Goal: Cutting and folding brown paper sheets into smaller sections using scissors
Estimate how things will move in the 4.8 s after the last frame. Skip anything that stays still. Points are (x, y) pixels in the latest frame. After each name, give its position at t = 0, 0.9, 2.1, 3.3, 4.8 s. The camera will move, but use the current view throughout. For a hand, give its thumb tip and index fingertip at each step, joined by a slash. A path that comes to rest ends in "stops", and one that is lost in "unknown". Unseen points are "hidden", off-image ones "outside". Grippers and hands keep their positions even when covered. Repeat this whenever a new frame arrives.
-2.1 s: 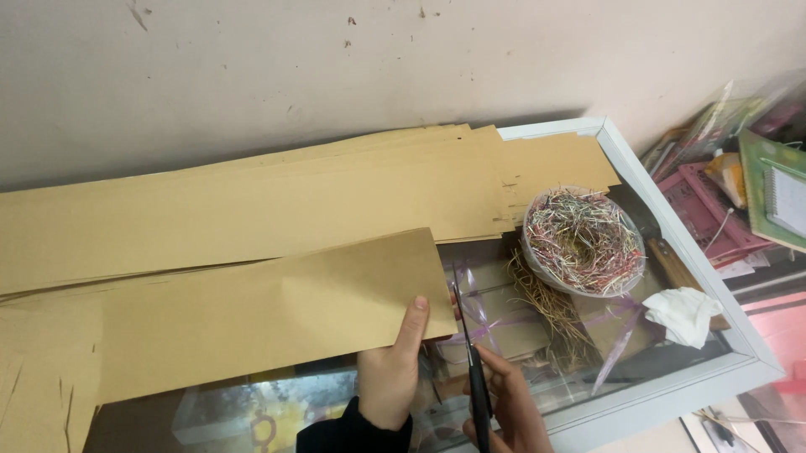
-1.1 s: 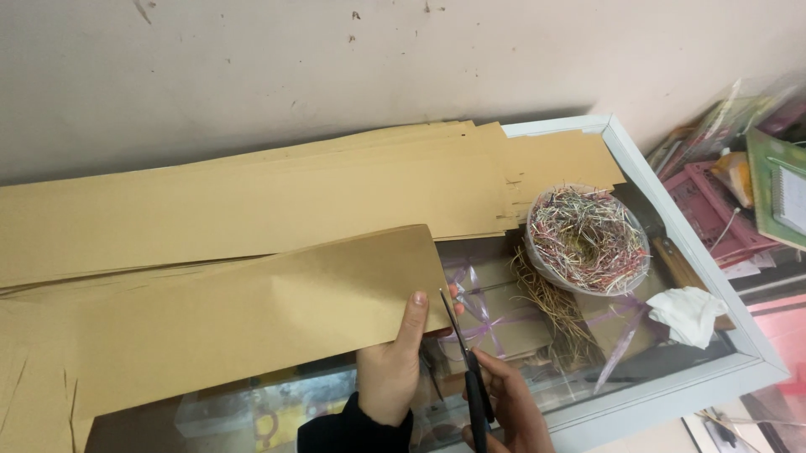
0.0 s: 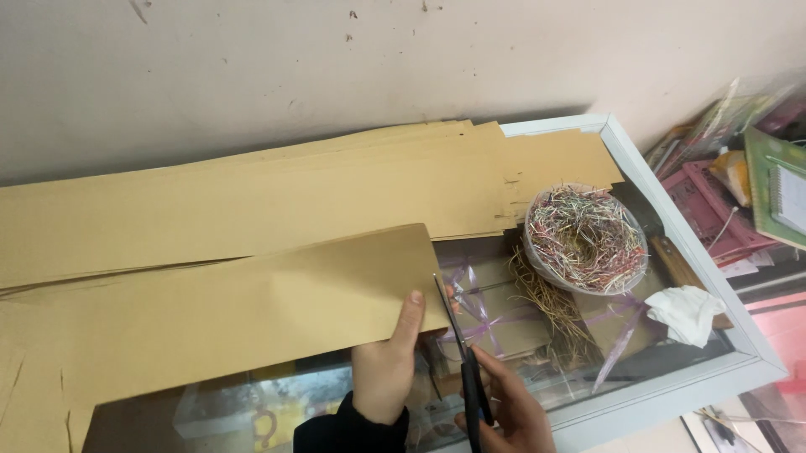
black and blue handled scissors: (467, 357) (482, 350) (492, 347) (491, 347) (448, 373)
brown paper strip: (270, 311) (296, 303) (305, 299) (305, 300) (227, 337)
left hand: (415, 295)/(409, 276) (446, 311)/(442, 297) (460, 322)/(452, 300) (459, 319)/(450, 300) (361, 285)/(389, 279)
right hand: (457, 416)/(472, 349) (465, 412)/(484, 342) (474, 399)/(496, 339) (476, 395)/(498, 340) (458, 405)/(446, 374)

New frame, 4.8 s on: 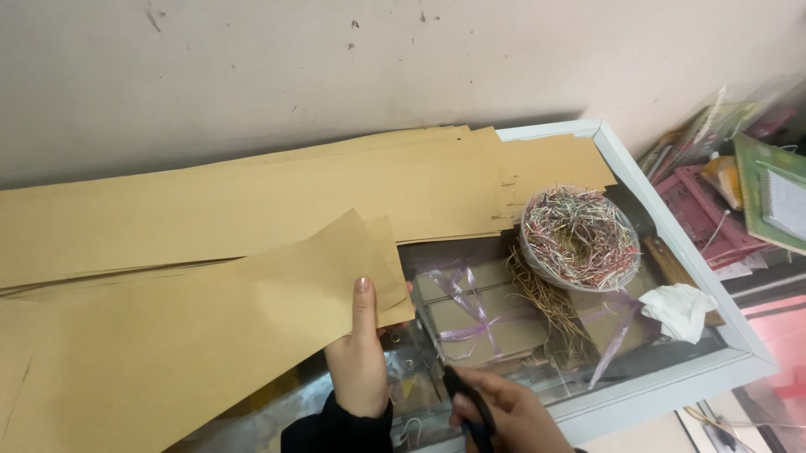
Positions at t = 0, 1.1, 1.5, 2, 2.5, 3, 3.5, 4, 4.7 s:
black and blue handled scissors: (447, 371) (499, 364) (507, 343) (512, 390) stops
brown paper strip: (233, 330) (300, 299) (320, 306) (389, 308) (461, 335) (509, 336) (529, 374) (515, 370) (553, 330)
brown paper strip: (382, 239) (313, 244) (283, 322) (285, 298) stops
left hand: (361, 281)/(388, 275) (433, 312)/(414, 287) (454, 326)/(451, 313) (494, 355)/(500, 343) (440, 326)/(444, 309) (481, 381)/(494, 365) (497, 373)/(526, 354) (487, 351)/(514, 340) (485, 350)/(472, 349)
right hand: (457, 402)/(445, 372) (504, 406)/(508, 367) (513, 378)/(511, 369) (515, 338)/(494, 328) (615, 326)/(586, 346) (586, 360)/(579, 344) (566, 342)/(564, 312) (536, 338)/(529, 311) (631, 291)/(653, 270)

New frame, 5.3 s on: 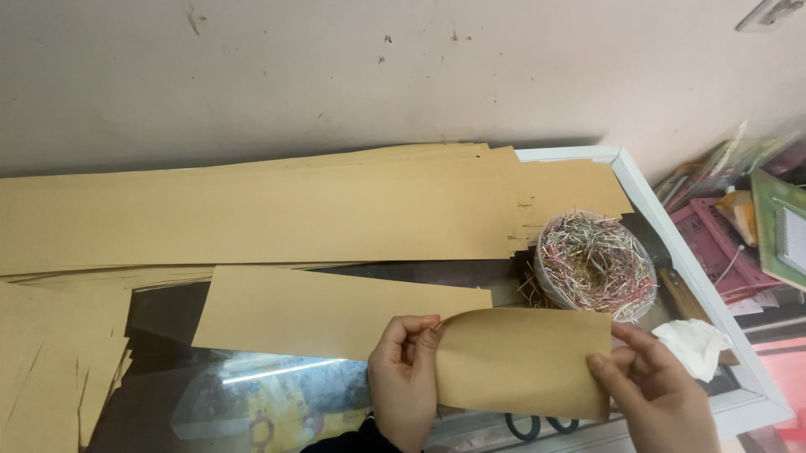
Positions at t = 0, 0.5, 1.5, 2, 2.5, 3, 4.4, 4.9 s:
black and blue handled scissors: (535, 424) (535, 424) (535, 424) (535, 424) (535, 424) (522, 382) (478, 393) (482, 388)
brown paper strip: (524, 362) (504, 423) (527, 424) (611, 396) (474, 329) (399, 323) (360, 330) (361, 331)
left hand: (436, 324)/(439, 324) (507, 380)/(503, 372) (501, 380)/(502, 382) (475, 364)/(482, 366) (521, 419)/(544, 377) (462, 335)/(470, 351) (446, 332)/(446, 313) (450, 333)/(454, 318)
right hand: (599, 363)/(614, 326) (510, 391)/(507, 368) (540, 389)/(540, 355) (677, 358)/(683, 359) (573, 375)/(571, 374) (522, 418)/(525, 390) outside/(477, 386) outside/(481, 382)

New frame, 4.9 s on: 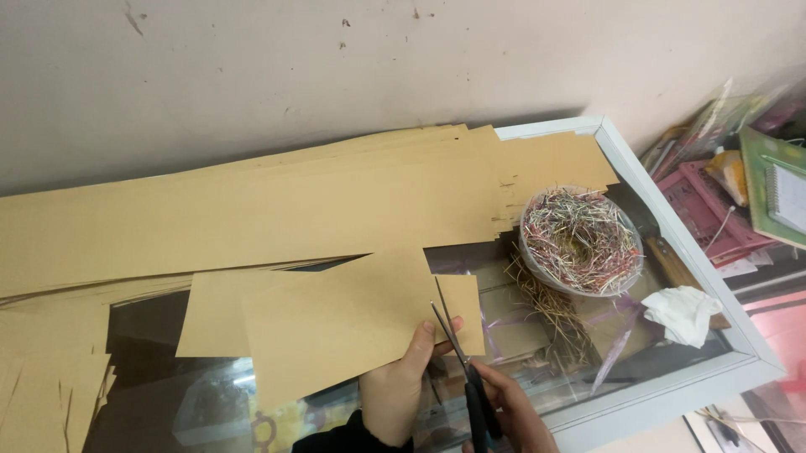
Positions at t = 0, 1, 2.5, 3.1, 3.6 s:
black and blue handled scissors: (470, 371) (469, 376) (479, 364) (481, 363) (487, 360)
brown paper strip: (343, 326) (341, 326) (372, 326) (377, 326) (385, 325)
left hand: (432, 320)/(437, 304) (430, 319)/(440, 308) (452, 339)/(459, 343) (456, 343)/(466, 357) (462, 346)/(467, 338)
right hand: (460, 447)/(473, 364) (466, 443)/(473, 371) (470, 425)/(487, 362) (472, 422)/(491, 360) (476, 420)/(496, 362)

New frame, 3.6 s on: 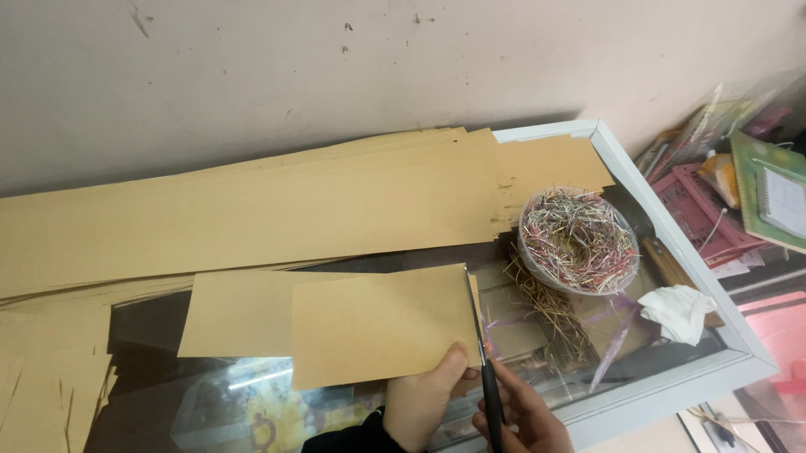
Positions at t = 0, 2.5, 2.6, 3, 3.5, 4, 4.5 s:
black and blue handled scissors: (485, 360) hidden (514, 346) (507, 345) (534, 378) (555, 378) (555, 378)
brown paper strip: (384, 326) (70, 379) stops
brown paper strip: (247, 313) (371, 317) (357, 319) (225, 313) (463, 288) (452, 315) (457, 321)
left hand: (460, 347)/(465, 339) (412, 311)/(333, 277) (384, 322)/(342, 284) (300, 329)/(243, 295) (382, 303)/(385, 274) (398, 315)/(408, 292) (393, 314)/(409, 293)

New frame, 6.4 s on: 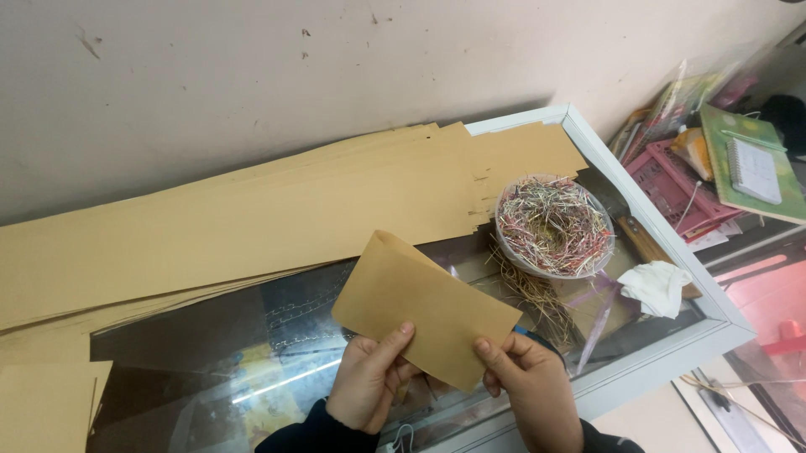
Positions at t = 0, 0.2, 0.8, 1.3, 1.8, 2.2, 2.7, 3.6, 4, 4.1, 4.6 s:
brown paper strip: (426, 311) (425, 316) (438, 326) (424, 312) (426, 310) (426, 311) (441, 329) (495, 381) (505, 406) (503, 387) (461, 363)
left hand: (407, 327)/(420, 315) (411, 328)/(420, 324) (425, 334)/(430, 351) (406, 323)/(420, 321) (407, 324)/(418, 321) (400, 320)/(412, 308) (355, 301)/(370, 291) (451, 350)/(465, 335) (511, 378)/(507, 371) (515, 385)/(510, 381) (448, 361)/(446, 355)
right hand: (478, 344)/(490, 368) (474, 355)/(477, 351) (516, 342)/(496, 342) (485, 359)/(499, 387) (486, 356)/(497, 382) (485, 360)/(491, 380) (501, 376)/(522, 404) (538, 368)/(535, 292) (524, 374)/(516, 372) (526, 382)/(519, 383) (593, 339)/(595, 332)

